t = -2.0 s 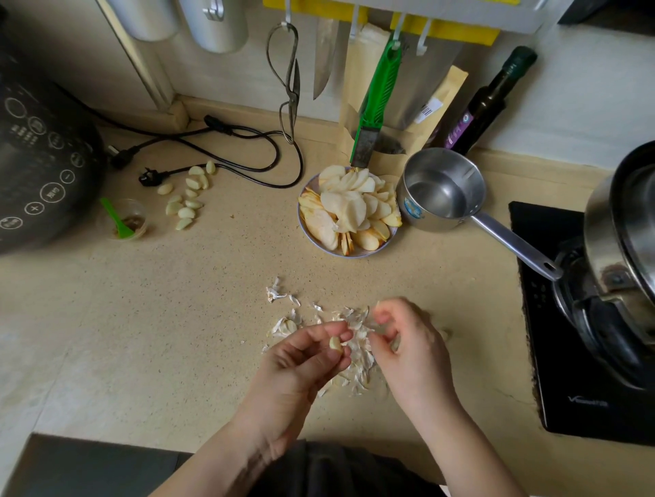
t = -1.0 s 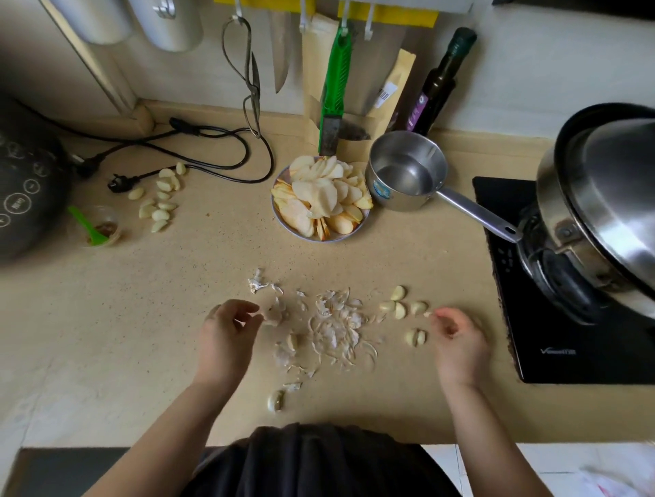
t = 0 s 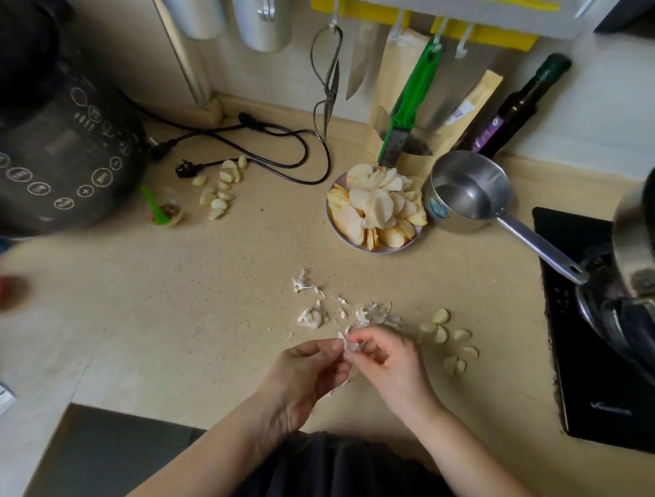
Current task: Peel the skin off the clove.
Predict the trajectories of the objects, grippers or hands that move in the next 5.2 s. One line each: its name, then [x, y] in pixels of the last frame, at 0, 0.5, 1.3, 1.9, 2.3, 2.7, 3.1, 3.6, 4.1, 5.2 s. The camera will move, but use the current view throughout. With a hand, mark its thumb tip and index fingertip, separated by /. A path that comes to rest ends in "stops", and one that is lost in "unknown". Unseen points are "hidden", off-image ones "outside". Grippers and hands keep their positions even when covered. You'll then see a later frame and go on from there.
curved garlic clove: [347, 345] [354, 347] [361, 345] [370, 351] [369, 340] [368, 347] [379, 347] [364, 329] [370, 337] [362, 321]
left hand: [343, 345]/[352, 350] [347, 341]/[360, 342] [364, 334]/[366, 341] [374, 339]/[377, 344] [369, 333]/[378, 330] [371, 337]/[376, 343] [378, 341]/[389, 340] [359, 329]/[370, 319] [372, 334]/[375, 322] [366, 329]/[369, 313]
right hand: [344, 352]/[342, 344] [359, 348]/[359, 347] [372, 349]/[369, 345] [381, 346]/[384, 351] [381, 342]/[372, 336] [385, 350]/[389, 359] [392, 342]/[393, 346] [379, 334]/[374, 331] [384, 345]/[389, 355] [374, 336]/[375, 345]

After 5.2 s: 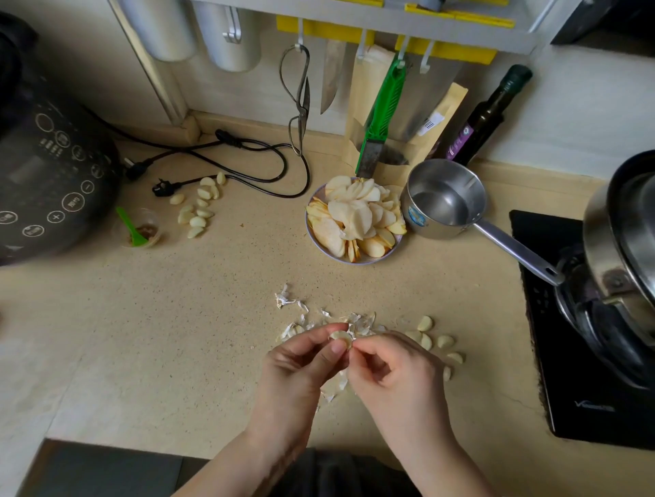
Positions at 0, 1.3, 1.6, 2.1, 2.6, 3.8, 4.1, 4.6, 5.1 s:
curved garlic clove: [342, 336] [344, 344] [349, 346] [343, 353] [342, 343] [361, 360] [350, 346] [348, 336] [350, 337]
left hand: [343, 346]/[347, 328] [342, 352]/[342, 338] [343, 355]/[356, 340] [350, 364]/[356, 329] [338, 346]/[350, 334] [361, 367]/[365, 337] [357, 365]/[354, 336] [346, 347]/[349, 329] [347, 347]/[351, 328]
right hand: [353, 352]/[354, 360] [360, 346]/[362, 358] [363, 347]/[364, 354] [385, 320]/[397, 340] [357, 347]/[353, 343] [390, 337]/[385, 330] [367, 343]/[358, 333] [362, 340]/[358, 338] [369, 343]/[369, 352]

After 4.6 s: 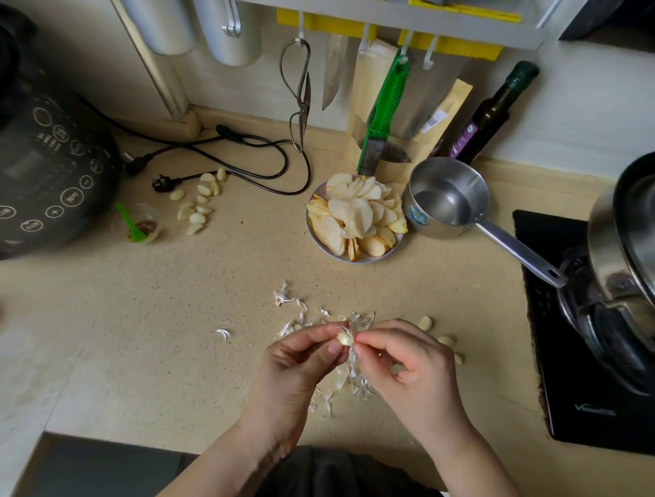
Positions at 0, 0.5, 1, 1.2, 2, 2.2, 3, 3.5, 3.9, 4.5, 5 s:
curved garlic clove: [345, 337] [348, 337] [346, 348] [339, 340] [344, 341] [348, 346] [345, 339] [344, 344] [392, 321] [379, 327] [364, 335]
left hand: [342, 348]/[346, 330] [344, 348]/[348, 328] [343, 362]/[347, 338] [340, 355]/[345, 322] [346, 352]/[346, 328] [346, 356]/[353, 337] [348, 346]/[347, 337] [338, 335]/[354, 349] [306, 316]/[305, 339] [372, 346]/[371, 345] [350, 328]/[349, 341]
right hand: [359, 341]/[355, 339] [366, 344]/[366, 353] [361, 349]/[363, 359] [364, 334]/[369, 353] [359, 348]/[361, 354] [369, 344]/[368, 354] [358, 340]/[352, 339] [358, 346]/[350, 333] [387, 324]/[392, 322] [369, 348]/[368, 342] [358, 345]/[362, 328]

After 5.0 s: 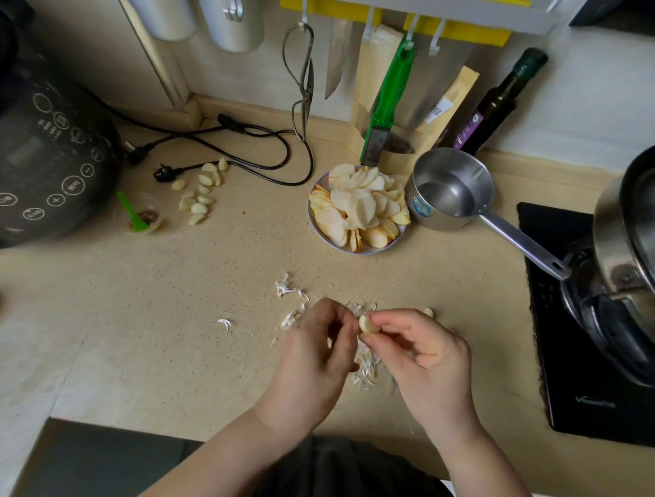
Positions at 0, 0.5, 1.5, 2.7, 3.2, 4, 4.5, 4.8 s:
curved garlic clove: [366, 324] [438, 318] [446, 316] stops
plump garlic clove: hidden [299, 402] [367, 323] [371, 334] [347, 321] [361, 346] [359, 330] [379, 355]
left hand: [352, 317]/[351, 330] [301, 384]/[304, 387] [371, 342]/[369, 318] [369, 350]/[370, 322] [346, 332]/[350, 318] [359, 357]/[370, 335] [361, 346]/[367, 321] [381, 364]/[378, 323]
right hand: [360, 334]/[364, 317] [443, 326]/[439, 309] [375, 337]/[371, 323] [388, 320]/[389, 324] [355, 337]/[347, 339] [385, 314]/[396, 333] [371, 315]/[371, 331] [383, 302]/[386, 322]

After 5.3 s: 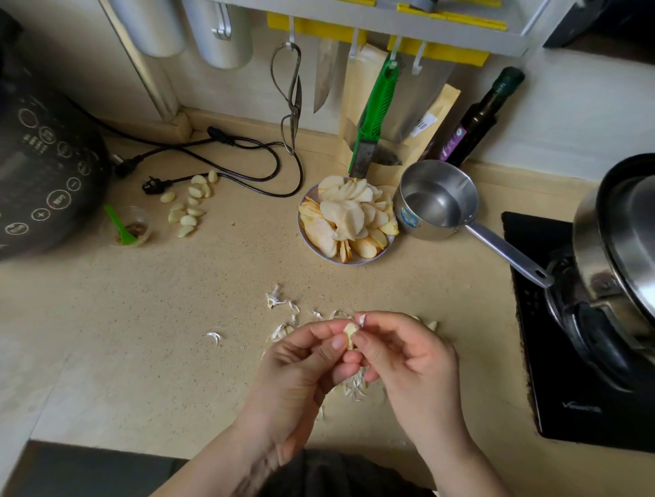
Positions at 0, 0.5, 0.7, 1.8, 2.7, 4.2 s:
plump garlic clove: [351, 332] [343, 343] [339, 347] [336, 337] [348, 348] [351, 346]
left hand: [347, 347]/[358, 329] [344, 346]/[360, 333] [335, 341]/[354, 338] [341, 354]/[346, 337] [356, 356]/[349, 347] [353, 358]/[346, 354]
right hand: [353, 334]/[355, 325] [370, 342]/[358, 306] [363, 336]/[354, 323] [359, 347]/[360, 358] [358, 346]/[353, 352] [370, 331]/[380, 353]

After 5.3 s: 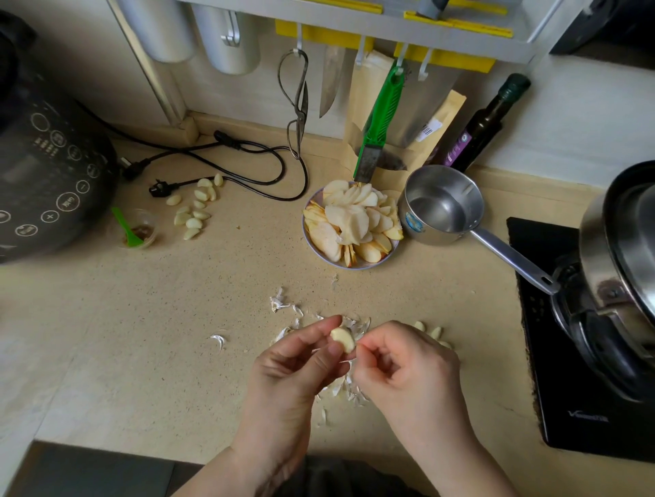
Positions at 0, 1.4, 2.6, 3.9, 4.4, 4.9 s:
plump garlic clove: [343, 339] [342, 343] [353, 346] [358, 351] [374, 340] [356, 355]
left hand: [344, 354]/[344, 322] [349, 351]/[344, 340] [364, 359]/[354, 336] [350, 365]/[346, 334] [364, 360]/[363, 343] [346, 357]/[354, 365]
right hand: [364, 354]/[366, 358] [355, 343]/[348, 342] [367, 349]/[361, 350] [358, 360]/[355, 331] [372, 354]/[375, 334] [362, 363]/[360, 361]

